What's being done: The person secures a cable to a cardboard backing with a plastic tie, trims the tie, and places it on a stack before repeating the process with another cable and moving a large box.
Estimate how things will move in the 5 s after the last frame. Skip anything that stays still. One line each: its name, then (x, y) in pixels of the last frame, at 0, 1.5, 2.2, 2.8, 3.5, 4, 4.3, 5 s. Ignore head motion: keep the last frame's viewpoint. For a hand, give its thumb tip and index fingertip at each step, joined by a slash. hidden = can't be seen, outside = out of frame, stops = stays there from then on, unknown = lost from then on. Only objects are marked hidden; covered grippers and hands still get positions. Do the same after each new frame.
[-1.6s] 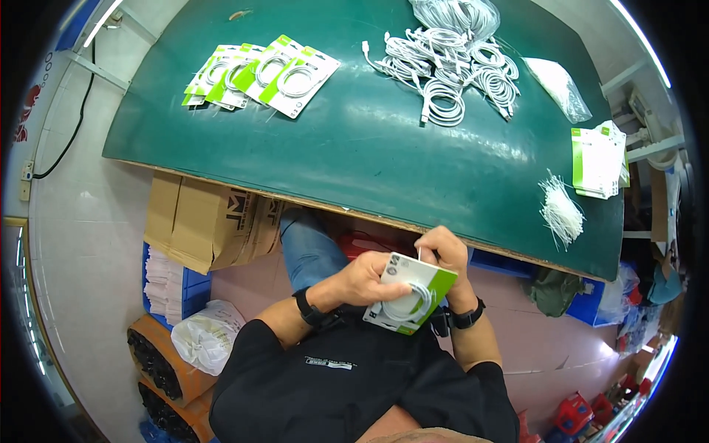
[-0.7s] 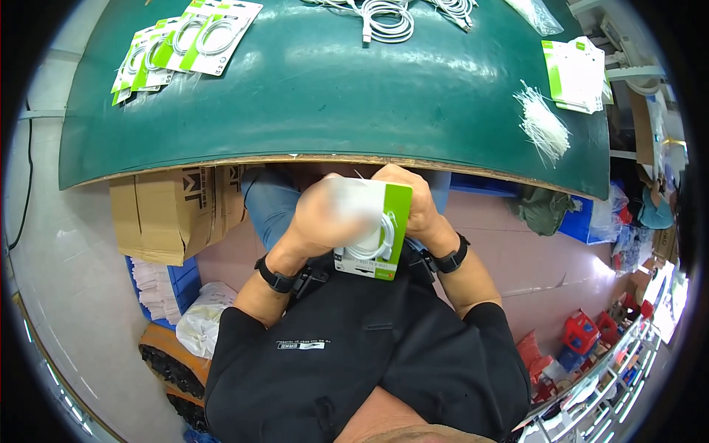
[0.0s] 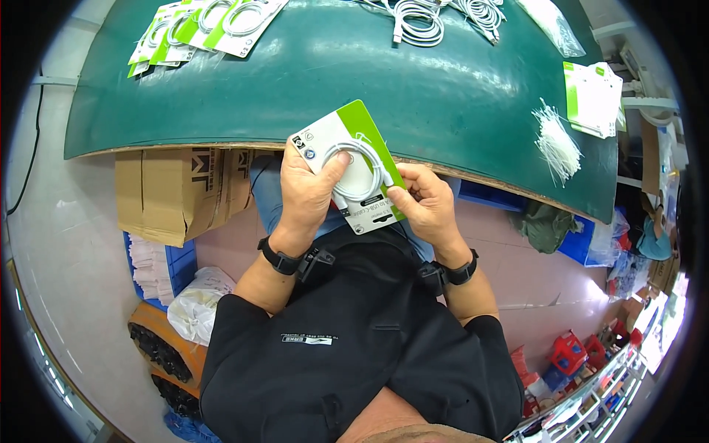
green and white card with coiled cable attached: (350, 167) (231, 21) stops
coiled white USB cable: (420, 23) (420, 23) (420, 23) (420, 23) (416, 32) (392, 69) (354, 74) (359, 93)
left hand: (344, 153)/(327, 132) (260, 45)/(265, 35) (316, 82)/(321, 55) (339, 119)/(339, 103) (338, 114)/(333, 102) (362, 99)/(365, 92) (340, 87)/(348, 86) (332, 95)/(345, 110)
right hand: (390, 191)/(389, 169) (417, 152)/(419, 143) (424, 155)/(425, 146) (469, 82)/(472, 74) (407, 49)/(412, 40) (399, 95)/(398, 83) (403, 112)/(409, 97) (384, 134)/(383, 140)

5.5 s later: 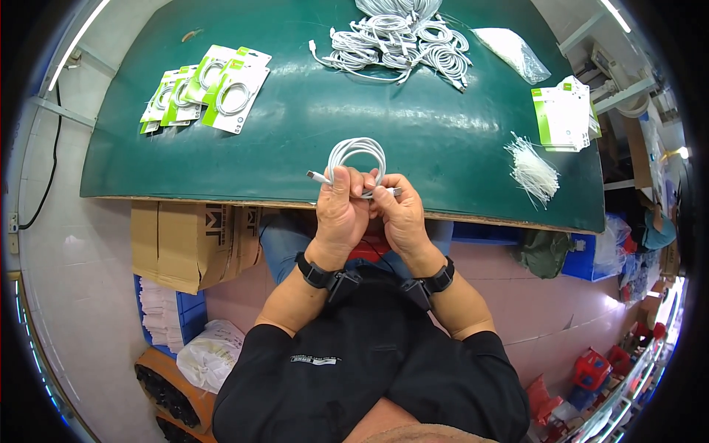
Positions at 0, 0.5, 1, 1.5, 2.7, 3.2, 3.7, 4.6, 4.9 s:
coiled white USB cable: (357, 165) (368, 177) (371, 194) (367, 213) (375, 221) (379, 235) (382, 212) (384, 216) (390, 219)
left hand: (329, 167)/(347, 186) (339, 178)/(360, 198) (328, 176)/(362, 210) (325, 192)/(352, 235) (373, 231)/(376, 239) (382, 247)/(379, 251) (382, 219)/(388, 224) (391, 211)/(385, 208) (395, 202)/(386, 202)
right hand: (376, 189)/(375, 182) (383, 187)/(381, 177) (386, 197)/(378, 177) (387, 219)/(371, 196) (385, 218)/(369, 206) (382, 227)/(364, 209) (397, 206)/(385, 185) (391, 217)/(383, 206) (392, 221)/(388, 202)

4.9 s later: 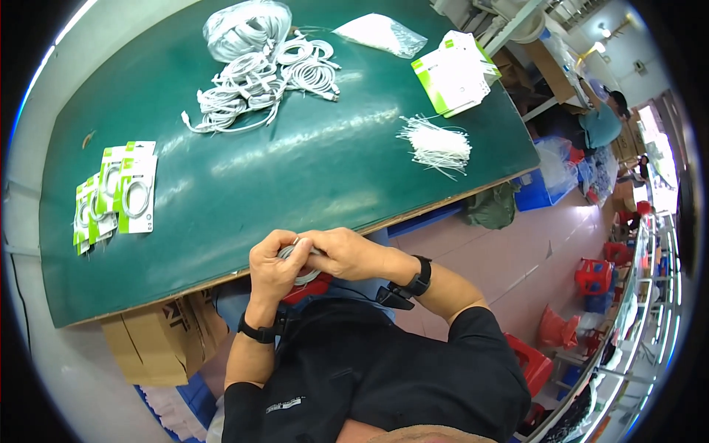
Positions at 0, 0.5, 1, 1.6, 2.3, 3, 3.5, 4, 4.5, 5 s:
coiled white USB cable: (299, 264) (288, 252) (289, 258) (289, 258) (275, 226) (274, 226) (275, 229) stops
green and white cardboard backing card: (451, 80) (451, 80) (446, 76) (445, 42) (282, 236) (286, 223) (287, 222) (287, 221) (294, 221) (295, 221)
left hand: (303, 241)/(296, 244) (288, 236)/(282, 240) (290, 246)/(281, 248) (290, 246)/(282, 246) (279, 198)/(273, 198) (295, 242)/(289, 239) (298, 244)/(290, 242) (303, 249)/(293, 245) stops
right hand: (307, 261)/(298, 243) (450, 91)/(452, 68) (440, 75)/(439, 49) (446, 32)/(456, 16) (285, 207)/(276, 199) (304, 194)/(291, 196) (303, 198)/(290, 197) (305, 206)/(294, 202) (429, 165)/(433, 158) (418, 162)/(421, 159)

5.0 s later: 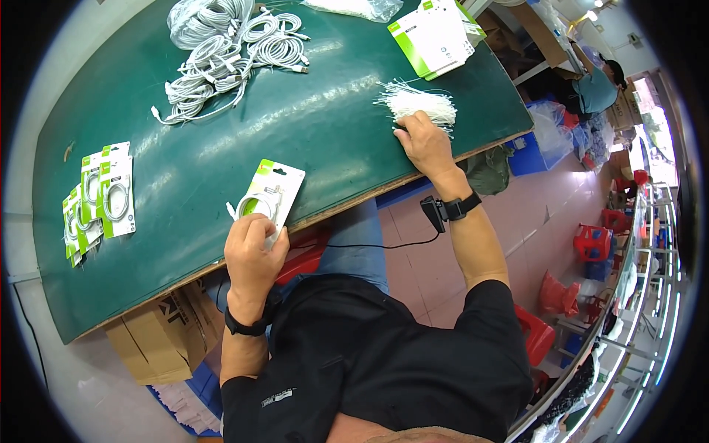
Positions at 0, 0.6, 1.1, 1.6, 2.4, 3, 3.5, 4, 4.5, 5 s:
coiled white USB cable: (255, 214) (254, 210) (244, 207) (215, 207) (204, 210) (206, 210) stops
green and white cardboard backing card: (268, 204) (265, 201) (253, 196) (222, 199) stops
white plastic zip tie: hidden (427, 130) (318, 186) (265, 213) (257, 219) stops
left hand: (280, 231)/(269, 231) (275, 227)/(262, 227) (258, 224)/(247, 224) (224, 224)/(215, 226) (217, 230)/(206, 231) stops
right hand: (399, 130)/(402, 127) (430, 119)/(426, 117) (359, 175)/(351, 169) (308, 205)/(298, 201) (296, 213)/(286, 208) (296, 213)/(286, 208) (299, 213)/(289, 209) (298, 215)/(288, 211) (296, 216)/(286, 211) (294, 219)/(285, 214)

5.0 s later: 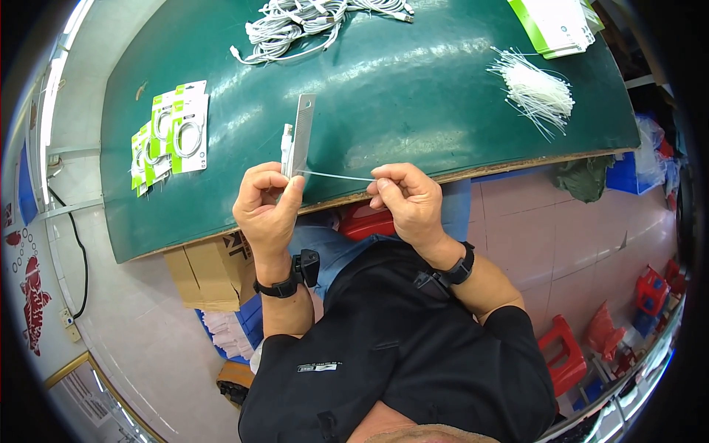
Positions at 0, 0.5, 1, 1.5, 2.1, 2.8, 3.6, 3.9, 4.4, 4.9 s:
coiled white USB cable: (287, 157) (293, 159) (304, 158) (305, 157) (329, 164) (326, 189) (371, 250) (382, 252) (389, 250) (391, 250)
green and white cardboard backing card: (300, 153) (303, 152) (311, 151) (311, 150) (340, 157) (324, 192) (382, 266) (390, 267) (397, 267) (399, 268)
white plastic zip tie: (340, 177) (339, 180) (307, 170) (300, 163) (313, 156) (335, 177) (366, 240) (380, 242) (385, 240) (388, 239)
left hand: (299, 180)/(284, 180) (304, 181)/(292, 181) (315, 181)/(300, 182) (315, 181)/(301, 183) (337, 189)/(326, 187) (353, 212)/(344, 212) (367, 265)/(354, 256) (380, 270)/(367, 259) (387, 268)/(374, 258) (388, 270)/(375, 258)
right hand: (381, 182)/(373, 175) (375, 187)/(368, 180) (348, 179)/(338, 172) (342, 179)/(333, 173) (343, 186)/(333, 177) (347, 183)/(342, 175) (366, 231)/(368, 237) (379, 230)/(381, 237) (385, 224)/(387, 232) (389, 221)/(390, 229)

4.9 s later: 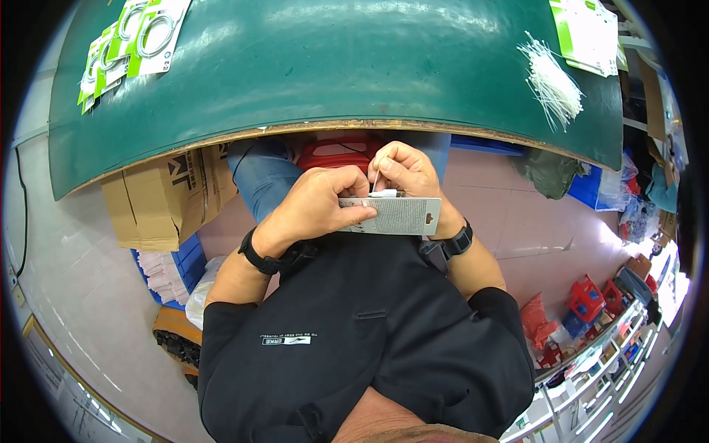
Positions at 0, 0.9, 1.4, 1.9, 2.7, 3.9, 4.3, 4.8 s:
coiled white USB cable: (378, 194) (382, 204) (382, 207) (381, 205) (385, 208) (383, 216) stops
green and white cardboard backing card: (384, 215) (389, 222) (391, 223) (391, 223) (391, 224) stops
white plastic zip tie: (376, 181) (384, 190) (389, 195) (390, 195) (385, 194) (379, 206) stops
left hand: (371, 216)/(357, 199) (375, 221)/(362, 206) (375, 222)/(361, 207) (375, 220)/(360, 206) (375, 223)/(362, 209) (372, 230)/(360, 215) stops
right hand: (382, 160)/(379, 170) (397, 167)/(390, 175) (402, 177)/(393, 184) (402, 180)/(393, 186) (398, 171)/(390, 178) (390, 195)/(382, 196) stops

